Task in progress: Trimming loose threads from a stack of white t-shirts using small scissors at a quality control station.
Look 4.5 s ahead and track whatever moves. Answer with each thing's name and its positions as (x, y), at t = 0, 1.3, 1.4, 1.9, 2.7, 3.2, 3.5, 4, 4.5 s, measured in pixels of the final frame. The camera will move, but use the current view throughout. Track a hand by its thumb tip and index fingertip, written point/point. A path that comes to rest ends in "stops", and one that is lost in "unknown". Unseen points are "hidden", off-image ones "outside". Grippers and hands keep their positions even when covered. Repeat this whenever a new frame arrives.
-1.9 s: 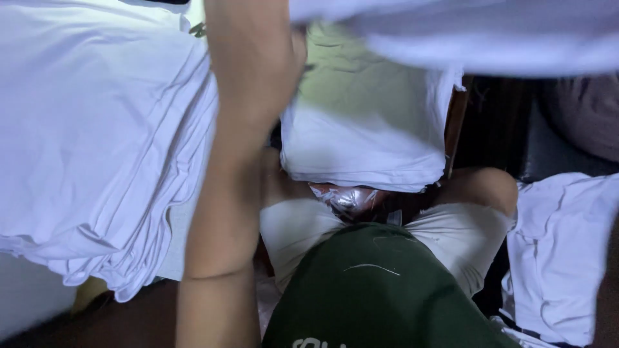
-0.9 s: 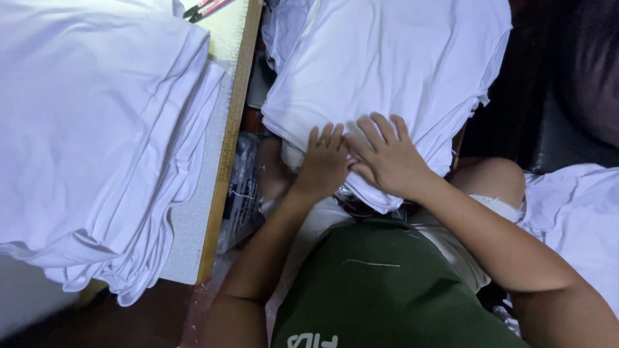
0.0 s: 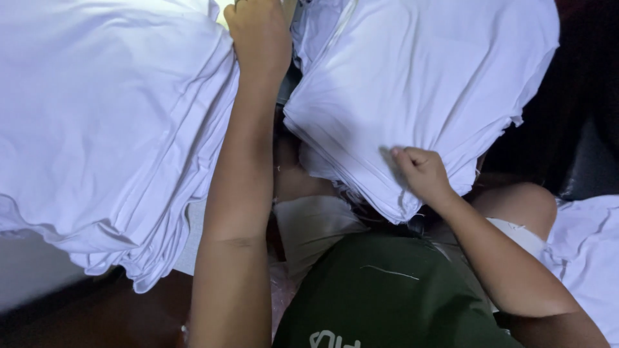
pink-handled thread snips: hidden (421, 130) (442, 128) (442, 144) (443, 176) (470, 185) (440, 203) (431, 212) (449, 201)
white t-shirt: (426, 82) (419, 100) (417, 97) (422, 99) (428, 99) stops
left hand: (265, 15)/(275, 10) (414, 216)/(412, 213) (387, 180)/(383, 166) (427, 239)/(408, 236) (407, 207)/(403, 188) (411, 179)/(410, 196) (410, 185)/(404, 198) (411, 186)/(405, 200) (400, 173)/(394, 188)
right hand: (394, 156)/(406, 177) (429, 139)/(427, 126) (444, 138)/(446, 122) (494, 115)/(500, 122) (419, 184)/(418, 184) (440, 177)/(439, 174) (425, 200)/(423, 191) (427, 206)/(425, 194) (439, 208)/(442, 185)

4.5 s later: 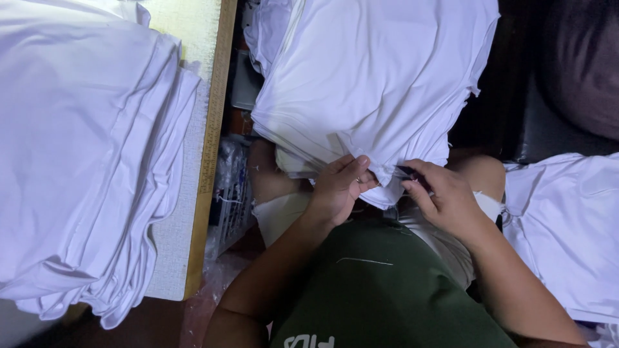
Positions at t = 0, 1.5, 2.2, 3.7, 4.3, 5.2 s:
pink-handled thread snips: (409, 174) (385, 182) (401, 181) (400, 177) (402, 179) (397, 226)
left hand: (364, 156)/(360, 171) (369, 155)/(373, 174) (368, 160)/(367, 174) (365, 162)/(366, 175) (365, 167)/(370, 177) (364, 165)/(372, 171)
right hand: (405, 184)/(404, 161) (393, 191)/(382, 167) (393, 186)/(392, 183) (398, 185)/(405, 173) (399, 186)/(406, 170) (393, 225)/(398, 216)

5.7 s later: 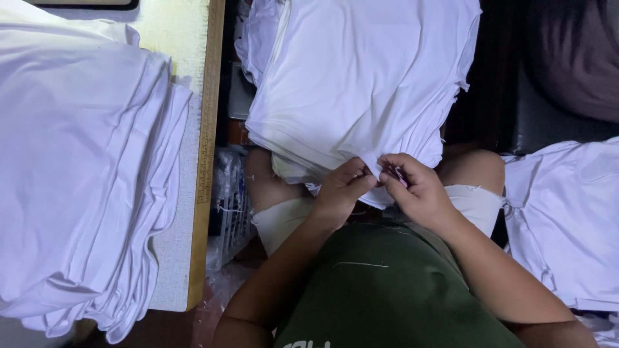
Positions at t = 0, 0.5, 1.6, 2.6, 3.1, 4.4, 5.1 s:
pink-handled thread snips: (396, 174) (404, 157) (409, 156) (408, 156) (409, 153) (422, 150) (417, 152)
left hand: (374, 178)/(371, 172) (366, 173)/(373, 163) (388, 178)/(379, 161) (373, 172)/(375, 183) (370, 169)/(372, 175) (369, 193)/(354, 205) (394, 187)/(385, 166)
right hand: (381, 176)/(380, 162) (389, 161)/(392, 171) (393, 156)/(398, 176) (395, 158)/(396, 173) (395, 156)/(395, 166) (408, 152)/(406, 163) (402, 155)/(402, 168)

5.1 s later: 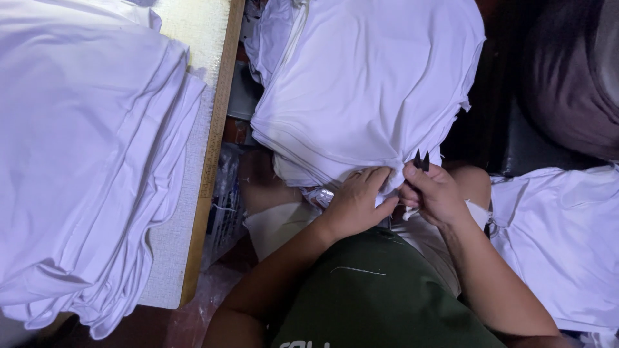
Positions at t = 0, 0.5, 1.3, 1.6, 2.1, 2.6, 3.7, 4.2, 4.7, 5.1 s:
pink-handled thread snips: (422, 165) (393, 178) (398, 165) (386, 161) (417, 164) (397, 202) (393, 194) (397, 209) (383, 211) (396, 192)
white t-shirt: (375, 89) (381, 65) (385, 74) stops
white t-shirt: hidden (378, 159) (387, 153) (385, 148) (386, 155) stops
left hand: (397, 197)/(390, 176) (317, 73)/(295, 51) (383, 197)/(377, 189) (379, 189)/(371, 201) (370, 178)/(371, 185) (373, 187)/(373, 192) (365, 177)/(366, 189) (361, 173)/(361, 188) (359, 173)/(356, 189) (359, 171)/(355, 188)
right hand: (407, 167)/(405, 180) (379, 176)/(376, 172) (386, 172)/(381, 175) (378, 168)/(373, 169) (399, 166)/(399, 169) (387, 204)/(387, 200) (388, 202)/(393, 188) (393, 219)/(394, 202) (388, 217)/(381, 208) (392, 201)/(393, 179)

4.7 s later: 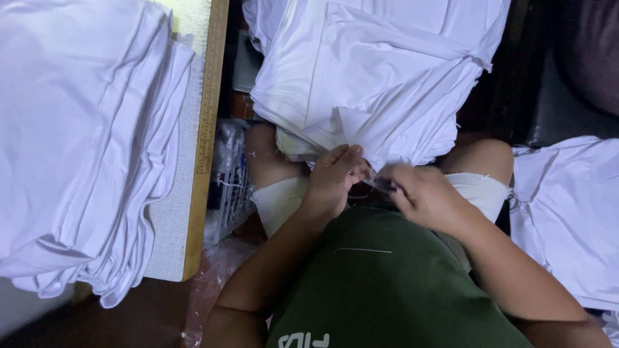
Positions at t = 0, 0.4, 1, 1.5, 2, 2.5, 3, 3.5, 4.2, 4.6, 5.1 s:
pink-handled thread snips: (385, 185) (400, 165) (390, 165) (401, 161) (403, 178) (394, 213) (403, 171) (401, 155) (406, 145) (414, 141) (415, 146)
left hand: (360, 145)/(357, 162) (359, 143)/(355, 161) (362, 146)/(362, 160) (363, 146)/(360, 164) (363, 148)/(363, 162) (358, 142)/(357, 161) (361, 142)/(360, 160) (370, 158)/(369, 163) (379, 166)/(376, 155) (367, 160)/(371, 159) (375, 155)/(381, 157)
right hand: (390, 191)/(383, 182) (394, 174)/(396, 150) (390, 175)/(389, 160) (396, 170)/(401, 154) (395, 186)/(402, 169) (394, 214)/(389, 209) (386, 171)/(386, 169) (381, 159)/(388, 150) (386, 151)/(391, 160) (394, 148)/(395, 154) (398, 148)/(401, 157)

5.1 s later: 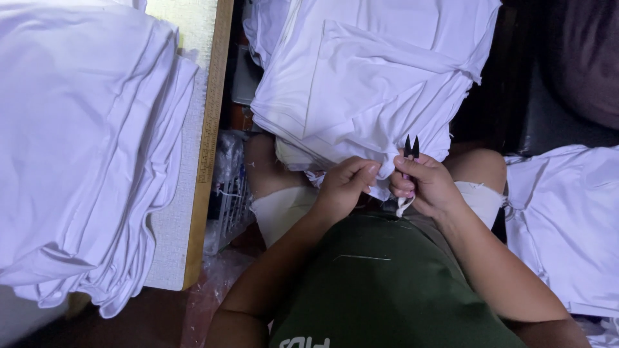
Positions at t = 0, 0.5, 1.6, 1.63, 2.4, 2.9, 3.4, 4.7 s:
pink-handled thread snips: (410, 156) (412, 158) (411, 159) (412, 159) (417, 159) (414, 158) (414, 161) (390, 155)
white t-shirt: (385, 129) (386, 128) (386, 127) (386, 126) (388, 125) (387, 123) (388, 125) (373, 86)
left hand: (372, 165)/(378, 166) (382, 168)/(381, 162) (386, 174)/(391, 170) (385, 174)/(390, 170) (393, 178)/(393, 158) (393, 184)/(390, 150) (390, 174)/(381, 172) (363, 173)/(353, 164)
right hand: (394, 157)/(397, 166) (394, 165)/(394, 167) (395, 166)/(397, 172) (395, 166)/(398, 173) (404, 164)/(404, 169) (397, 162)/(400, 172) (396, 165)/(399, 174) (388, 168)/(390, 151)

